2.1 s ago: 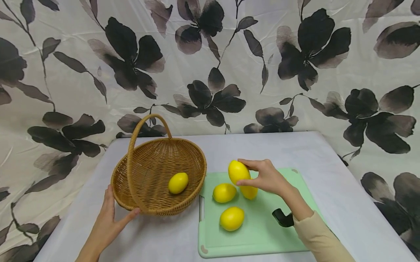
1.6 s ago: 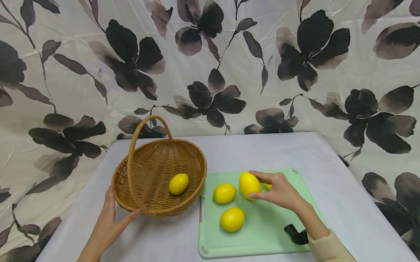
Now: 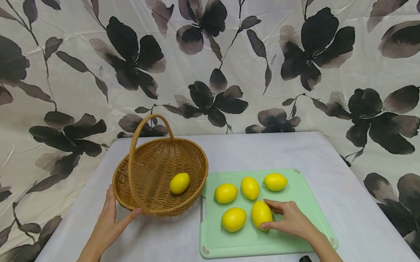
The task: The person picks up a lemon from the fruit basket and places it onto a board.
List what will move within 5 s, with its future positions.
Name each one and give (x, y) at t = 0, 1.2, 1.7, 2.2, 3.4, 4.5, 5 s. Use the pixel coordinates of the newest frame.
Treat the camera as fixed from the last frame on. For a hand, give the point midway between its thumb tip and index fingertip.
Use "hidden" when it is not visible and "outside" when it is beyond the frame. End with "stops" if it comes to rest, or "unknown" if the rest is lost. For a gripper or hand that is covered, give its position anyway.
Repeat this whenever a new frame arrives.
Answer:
right hand: (255, 211) (258, 202) (255, 197) (251, 193) (234, 183) (215, 174) (201, 172)

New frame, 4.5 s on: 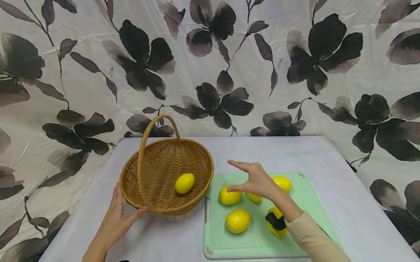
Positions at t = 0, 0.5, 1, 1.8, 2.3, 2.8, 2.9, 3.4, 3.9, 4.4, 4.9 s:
right hand: (221, 175) (208, 173) (196, 169) (176, 163) (161, 161) (155, 160) (155, 161) (164, 174) (170, 181) (170, 182) (169, 177)

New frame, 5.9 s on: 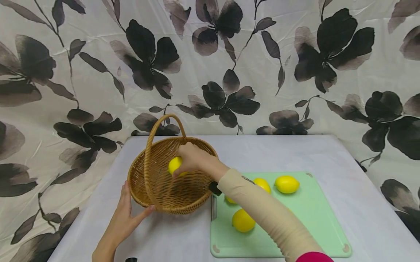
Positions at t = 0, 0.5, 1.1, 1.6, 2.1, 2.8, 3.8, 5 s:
yellow lemon: (178, 167) (186, 165) (200, 166) (219, 167) (237, 169) (263, 174) (312, 200) (307, 216)
right hand: (172, 170) (178, 168) (191, 168) (208, 168) (225, 168) (252, 171) (300, 195) (295, 211)

